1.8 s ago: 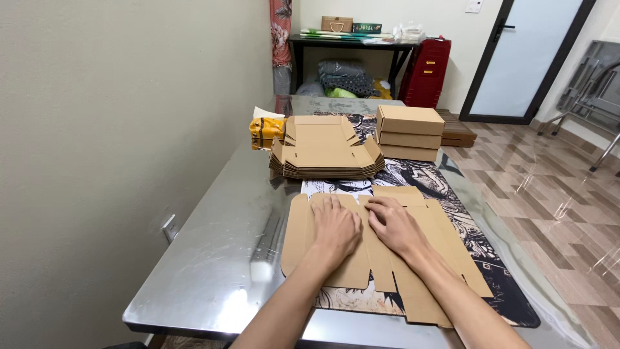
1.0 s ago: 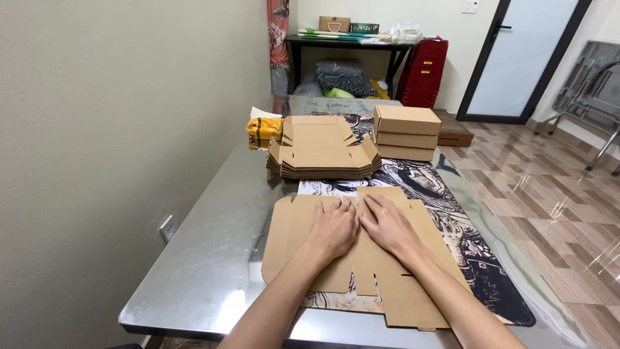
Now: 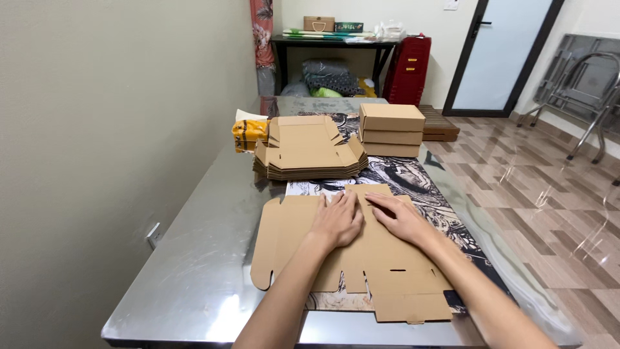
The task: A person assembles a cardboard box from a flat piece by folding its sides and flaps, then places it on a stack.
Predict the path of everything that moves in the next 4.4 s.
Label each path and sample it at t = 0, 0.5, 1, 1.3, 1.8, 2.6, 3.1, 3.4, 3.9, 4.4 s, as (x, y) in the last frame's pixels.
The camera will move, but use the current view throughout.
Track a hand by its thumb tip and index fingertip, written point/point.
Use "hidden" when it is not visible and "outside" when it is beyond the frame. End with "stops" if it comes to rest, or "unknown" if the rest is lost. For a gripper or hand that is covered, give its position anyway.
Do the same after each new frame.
left hand: (360, 211)/(357, 210) (363, 210)/(364, 201) (361, 211)/(362, 202) (365, 211)/(365, 209) (375, 218)/(365, 217) (373, 217)/(366, 217) (359, 217)/(356, 220) (331, 222)/(334, 208) (359, 233)/(348, 208) (358, 233)/(349, 210)
right hand: (375, 209)/(365, 198) (387, 208)/(374, 191) (397, 206)/(383, 191) (402, 208)/(378, 202) (408, 209)/(386, 204) (423, 212)/(403, 202) (419, 213)/(400, 205) (413, 212)/(398, 209) (399, 208)/(397, 203) (398, 207)/(398, 190)

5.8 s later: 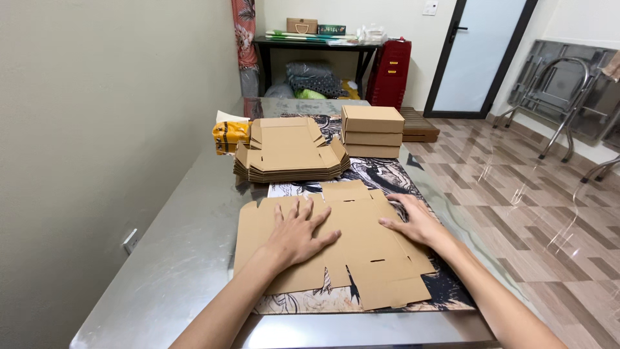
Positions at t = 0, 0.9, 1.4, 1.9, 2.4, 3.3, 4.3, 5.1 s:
left hand: (339, 231)/(330, 210) (340, 231)/(327, 208) (347, 252)/(326, 208) (347, 250)/(347, 226) stops
right hand: (383, 223)/(387, 197) (396, 242)/(398, 209) (408, 253)/(409, 213) (377, 258)/(375, 216) (337, 261)/(333, 220) (388, 278)/(381, 232) (361, 281)/(354, 235) (355, 279)/(346, 237)

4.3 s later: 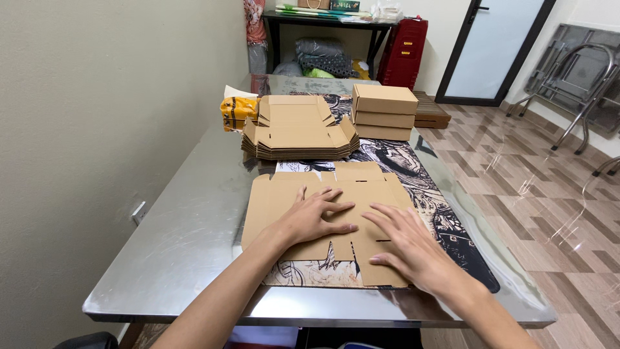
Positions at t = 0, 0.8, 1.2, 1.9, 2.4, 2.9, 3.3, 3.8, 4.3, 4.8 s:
flat cardboard box blank: (342, 218) (342, 218) (344, 218) (358, 222) stops
left hand: (355, 230)/(354, 205) (355, 229)/(354, 205) (351, 218)/(352, 209) (318, 196)/(310, 189) (321, 200)/(314, 187) (318, 200)/(316, 187) (321, 200)/(315, 187) (322, 200)/(315, 187) (328, 201)/(315, 187) (327, 202)/(315, 188)
right hand: (369, 260)/(363, 216) (363, 258)/(356, 217) (337, 240)/(335, 195) (352, 245)/(352, 203) (329, 247)/(325, 204) (349, 247)/(347, 204) (352, 233)/(355, 198) (353, 236)/(356, 204) (356, 195)/(356, 175) (336, 180)/(338, 165)

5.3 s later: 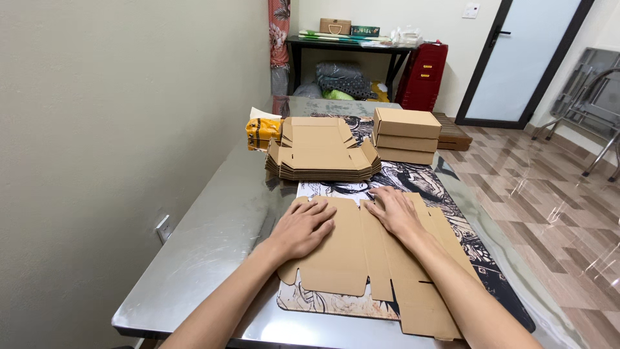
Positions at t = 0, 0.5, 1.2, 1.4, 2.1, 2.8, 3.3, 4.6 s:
flat cardboard box blank: (377, 249) (381, 247) (383, 248) (383, 248) (372, 238) (360, 235) stops
left hand: (334, 221)/(339, 210) (336, 220)/(338, 206) (342, 239)/(345, 224) (347, 240)/(344, 222) (342, 222)/(335, 206) (331, 217)/(323, 203) (321, 208)/(311, 198) (290, 219)/(288, 218)
right hand: (366, 205)/(369, 193) (352, 210)/(361, 198) (339, 234)/(350, 212) (357, 223)/(362, 208) (395, 212)/(403, 201) (394, 209)/(401, 197) (399, 210)/(405, 200) (449, 243)/(437, 226)

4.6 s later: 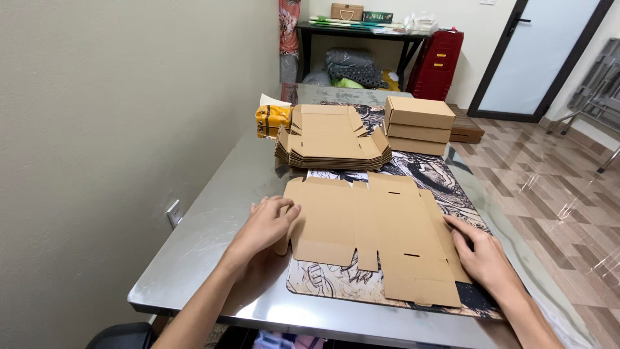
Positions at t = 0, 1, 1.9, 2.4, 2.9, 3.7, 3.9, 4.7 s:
flat cardboard box blank: (369, 225) (377, 209) (410, 137) (376, 140) (368, 161) (341, 128) (388, 174) (387, 221)
left hand: (298, 206)/(296, 205) (283, 182)/(289, 174) (277, 157)/(274, 132) (332, 202)/(331, 198) (338, 206)/(343, 212) (321, 210)/(322, 165) (311, 216)/(339, 197) (317, 253)/(329, 232)
right hand: (458, 234)/(446, 217) (474, 232)/(474, 196) (503, 190)/(501, 207) (437, 216)/(439, 221) (425, 223)/(425, 230) (479, 203)/(452, 199) (518, 198)/(468, 197) (450, 253)/(454, 242)

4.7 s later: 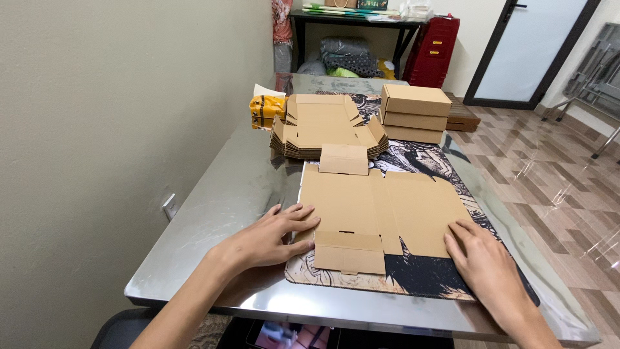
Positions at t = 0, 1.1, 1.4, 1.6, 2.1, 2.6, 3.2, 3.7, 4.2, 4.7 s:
flat cardboard box blank: (383, 209) (385, 205) (385, 205) (384, 203) (384, 202) (390, 203) stops
left hand: (313, 243)/(325, 221) (320, 234)/(319, 232) (321, 234)/(314, 236) (322, 234)/(317, 233) (329, 235)/(331, 237) (345, 250)/(338, 240) (353, 262)/(357, 250) stops
right hand: (445, 239)/(449, 228) (463, 242)/(468, 244) (460, 242)/(466, 243) (459, 241)/(463, 239) (444, 237)/(451, 236) (417, 241)/(421, 237) (394, 242)/(400, 241) (361, 237)/(358, 203) (384, 243)/(380, 210) (385, 244)/(378, 205)

